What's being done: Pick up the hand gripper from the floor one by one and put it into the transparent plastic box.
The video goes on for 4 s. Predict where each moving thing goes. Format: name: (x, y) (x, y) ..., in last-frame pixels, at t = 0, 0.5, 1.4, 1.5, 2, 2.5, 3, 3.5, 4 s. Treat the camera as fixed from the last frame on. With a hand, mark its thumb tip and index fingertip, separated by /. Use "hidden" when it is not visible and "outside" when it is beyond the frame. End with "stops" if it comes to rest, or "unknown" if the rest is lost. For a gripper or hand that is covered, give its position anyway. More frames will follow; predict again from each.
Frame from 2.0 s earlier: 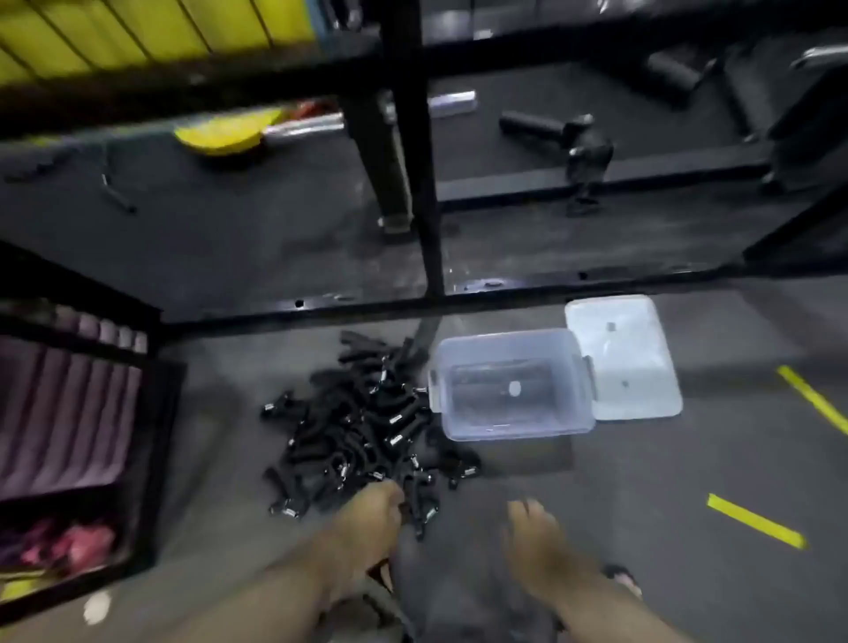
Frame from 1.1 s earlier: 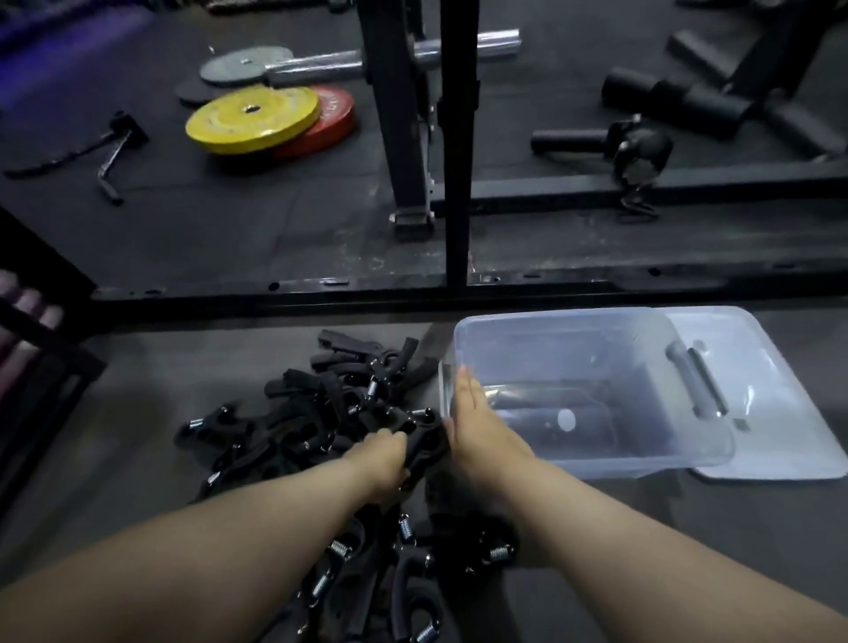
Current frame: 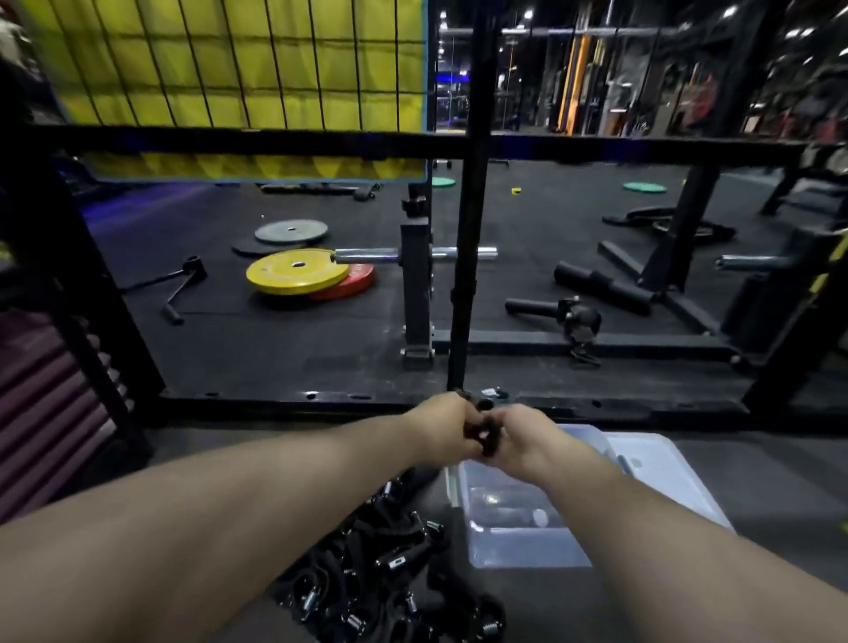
black hand gripper: (485, 427) (513, 449) (494, 508) (494, 506) (488, 482) stops
black hand gripper: (405, 550) (405, 550) (405, 550) (405, 550) (405, 550) (424, 538) (410, 506) (442, 439) (521, 467)
left hand: (477, 449)/(480, 444) (461, 442)/(466, 442) (472, 476)/(467, 446) (474, 476)/(467, 447) (423, 492)/(425, 473) (419, 573)/(410, 527) (437, 538)/(406, 524) (432, 439)/(439, 451) (478, 459)/(484, 447)
right hand: (483, 420)/(466, 418) (519, 469)/(513, 460) (497, 515)/(496, 522) (505, 503)/(499, 509) (445, 493)/(464, 458) (449, 492)/(464, 454) (448, 489)/(465, 451) (442, 486)/(458, 449) (530, 476)/(533, 481)

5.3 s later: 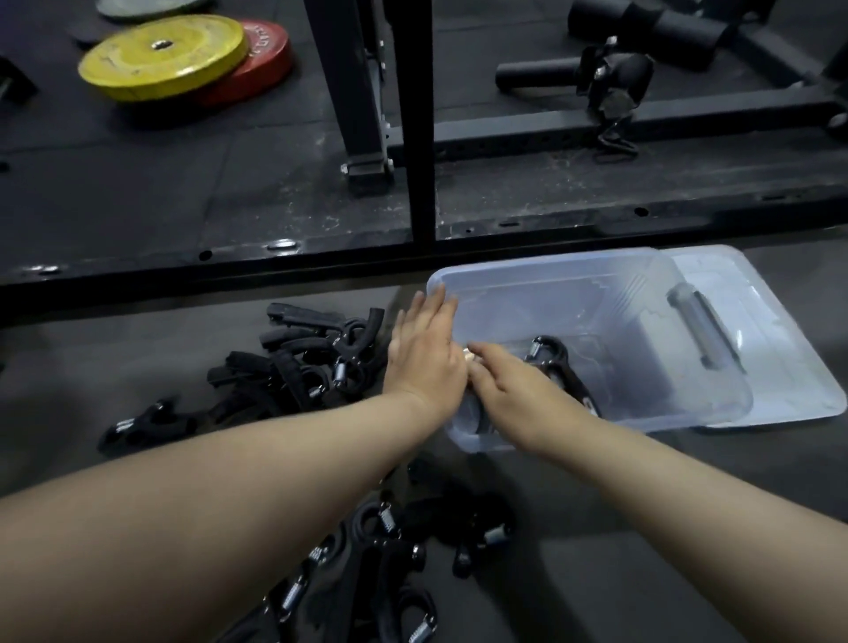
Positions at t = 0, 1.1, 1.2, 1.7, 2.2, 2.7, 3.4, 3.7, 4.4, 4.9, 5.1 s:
black hand gripper: hidden (388, 554) (388, 554) (389, 519) (374, 408) (404, 309) (505, 284) (535, 324) (546, 361) stops
left hand: (447, 335)/(451, 285) (391, 572)/(383, 489) (395, 564)/(386, 486) (378, 505)/(369, 482) (351, 384)/(356, 405) (390, 307)/(405, 327) (505, 262)/(521, 277) (456, 324)/(458, 282) (449, 324)/(456, 284) stops
right hand: (470, 359)/(461, 353) (435, 380)/(430, 325) (435, 380)/(431, 324) (435, 380)/(434, 321) (429, 343)/(438, 295) (425, 350)/(409, 324) (495, 287)/(473, 285) (551, 311)/(543, 334) (539, 369)/(525, 377) (516, 404)/(515, 382) (513, 401)/(515, 387)

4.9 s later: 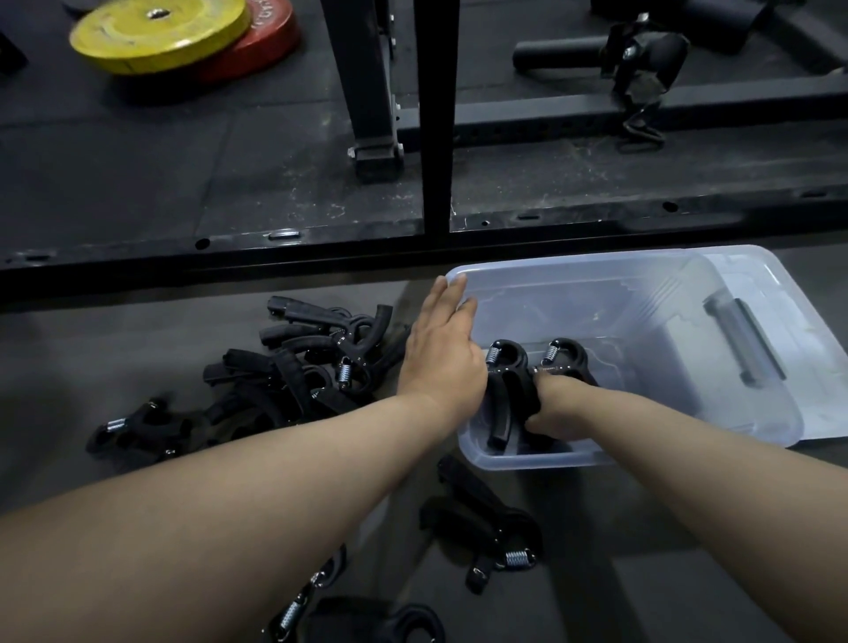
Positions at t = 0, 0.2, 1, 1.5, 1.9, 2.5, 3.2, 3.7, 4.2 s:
black hand gripper: (564, 374) (563, 373) (574, 396) (574, 396) (574, 396) (574, 396) (574, 396) (574, 396) hidden
black hand gripper: (484, 526) (484, 526) (484, 526) (484, 526) (489, 545) (361, 434) (434, 316) (555, 307) (583, 380)
left hand: (462, 333)/(471, 289) (463, 333)/(472, 289) (457, 363)/(453, 313) (445, 522)/(444, 492) (467, 518)/(477, 485) (343, 480)/(339, 409) (434, 364)/(475, 327) (521, 327)/(525, 331) (492, 367)/(516, 348)
right hand: (532, 418)/(529, 392) (527, 414)/(529, 397) (467, 381)/(460, 388) (458, 391)/(459, 342) (455, 390)/(458, 348) (454, 392)/(454, 375) (486, 361)/(461, 362) (553, 329)/(557, 327) (603, 388)/(602, 399)

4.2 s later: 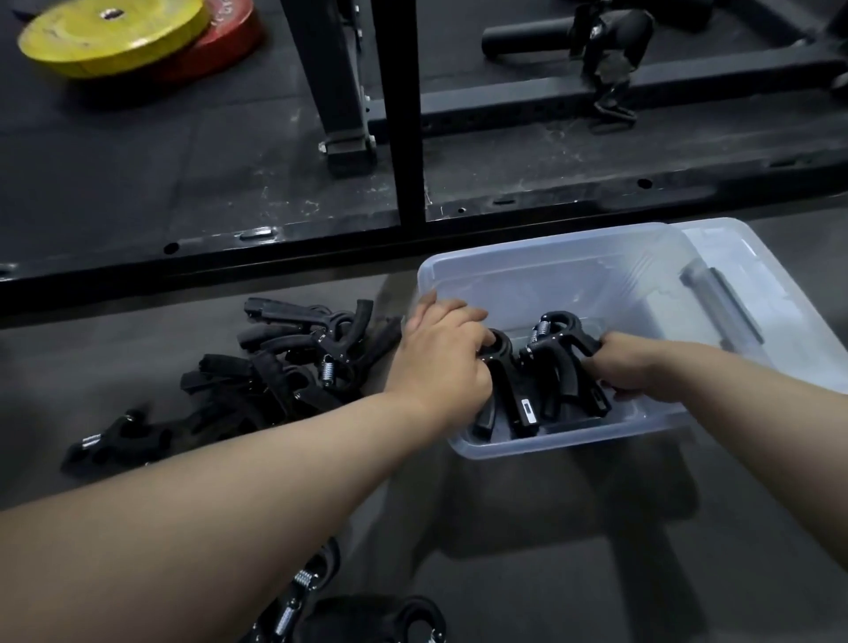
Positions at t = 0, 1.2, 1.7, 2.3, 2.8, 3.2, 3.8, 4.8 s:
black hand gripper: (567, 361) (550, 358) stops
black hand gripper: (384, 622) (384, 622) (414, 637) (418, 641) (392, 475) (349, 382) (378, 289) (494, 367)
left hand: (473, 352)/(497, 332) (427, 386)/(435, 329) (423, 632)/(400, 562) outside/(397, 579) (398, 525)/(365, 474) (341, 387)/(371, 401) (377, 302)/(393, 305) (432, 338)/(452, 298)
right hand: (587, 367)/(587, 378) (425, 380)/(423, 328) (427, 387)/(412, 314) (430, 383)/(419, 297) (420, 371)/(420, 301) (415, 370)/(416, 297) (411, 380)/(416, 298) (507, 357)/(515, 338)

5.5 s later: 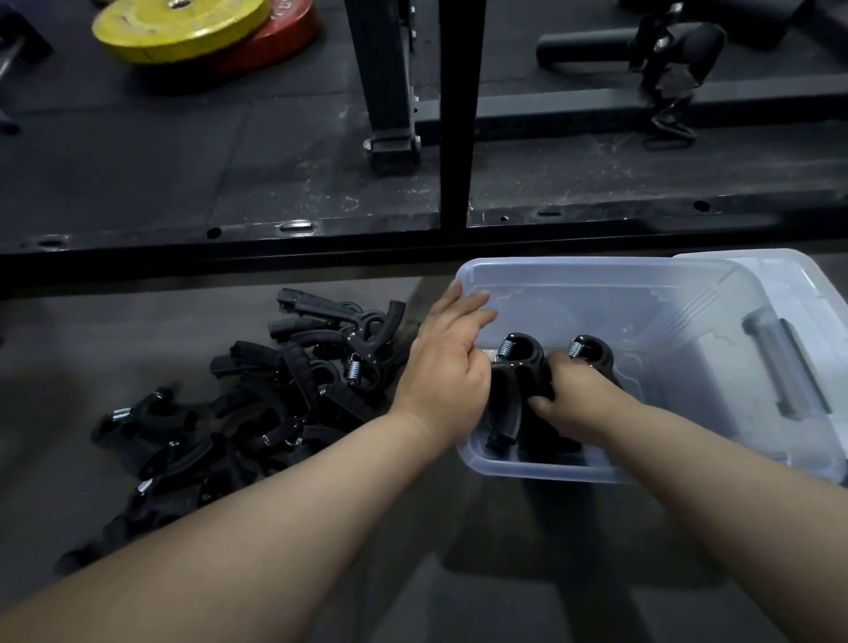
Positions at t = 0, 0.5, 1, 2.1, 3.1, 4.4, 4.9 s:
black hand gripper: (380, 345) (380, 345) (386, 344) (366, 312) (558, 348) (590, 388) (591, 391)
left hand: (468, 347)/(493, 310) (442, 332)/(440, 292) (391, 366)/(363, 316) (347, 310)/(352, 318) (501, 345)/(521, 302) (468, 369)/(508, 354) (467, 371)/(506, 354)
right hand: (533, 397)/(545, 374) (458, 292)/(452, 245) (429, 323)/(430, 276) (428, 327)/(421, 300) (569, 354)/(565, 364) (610, 407)/(607, 397) (607, 418)/(623, 378)

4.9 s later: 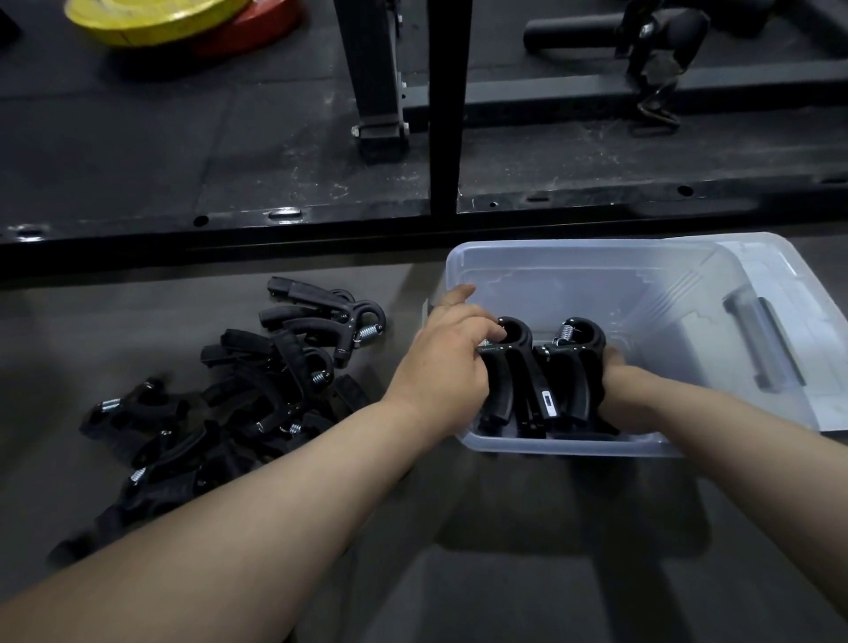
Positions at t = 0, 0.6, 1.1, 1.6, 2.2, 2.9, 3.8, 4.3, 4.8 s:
black hand gripper: (289, 362) (289, 362) (289, 362) (289, 362) (311, 345) (323, 343) (350, 281) (371, 294) (550, 280)
left hand: (458, 352)/(497, 335) (463, 327)/(464, 275) (405, 393)/(413, 359) (275, 471)/(245, 422) (304, 324)/(303, 290) (335, 340)/(319, 286) (329, 283)/(373, 304) (340, 307)/(408, 328) (525, 313)/(542, 338)
right hand: (594, 397)/(610, 359) (562, 310)/(568, 283) (414, 334)/(430, 282) (423, 333)/(431, 284) (418, 330)/(425, 282) (415, 331)/(420, 283) (417, 329)/(421, 277) (420, 318)/(409, 301) (542, 294)/(533, 309)

